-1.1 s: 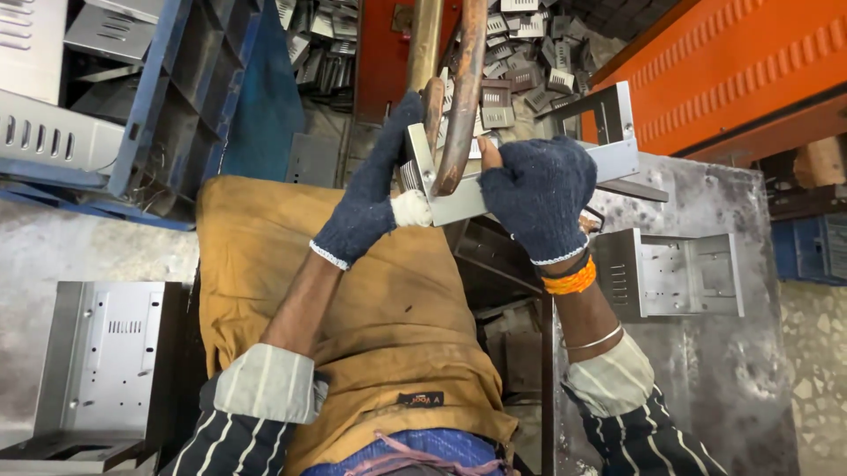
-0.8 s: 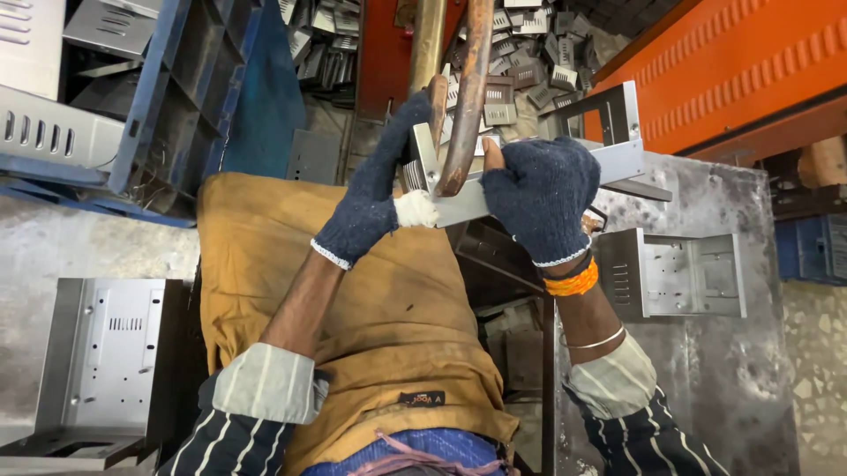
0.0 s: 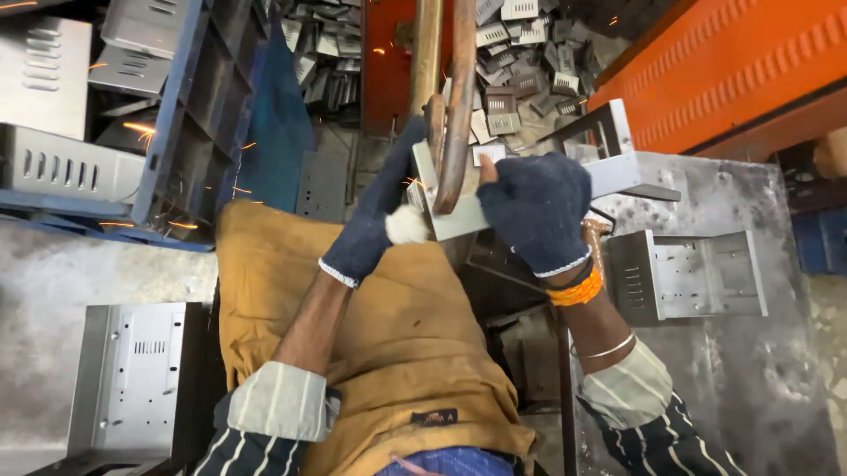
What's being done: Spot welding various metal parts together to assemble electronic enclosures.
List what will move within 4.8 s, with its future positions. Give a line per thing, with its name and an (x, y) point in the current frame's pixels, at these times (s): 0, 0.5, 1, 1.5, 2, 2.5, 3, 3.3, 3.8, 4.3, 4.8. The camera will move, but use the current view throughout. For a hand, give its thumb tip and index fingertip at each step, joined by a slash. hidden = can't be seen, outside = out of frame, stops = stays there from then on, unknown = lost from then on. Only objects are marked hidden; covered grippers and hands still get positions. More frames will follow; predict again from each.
gray vented sheet-metal enclosure: (527, 176) (519, 172) (412, 263) (390, 188) (367, 124) (367, 122) (379, 118) (377, 111) (513, 305) (728, 256) (744, 270)
left hand: (438, 210)/(418, 131) (404, 161)/(411, 119) (297, 253)/(324, 239) (425, 177)/(394, 184) (422, 148)/(398, 133) (434, 147)/(397, 141) (435, 133)/(408, 129) (436, 127)/(398, 132) (569, 325)/(544, 320) (631, 345)/(647, 329) (446, 270)/(440, 255)
right hand: (480, 161)/(505, 194) (472, 164)/(494, 188) (532, 236)/(514, 238) (503, 240)/(509, 192) (451, 211)/(481, 124) (453, 205)/(476, 134) (478, 163)/(500, 112) (482, 166)/(495, 106) (607, 239)/(582, 259) (773, 297)/(759, 311) (586, 247)/(593, 253)

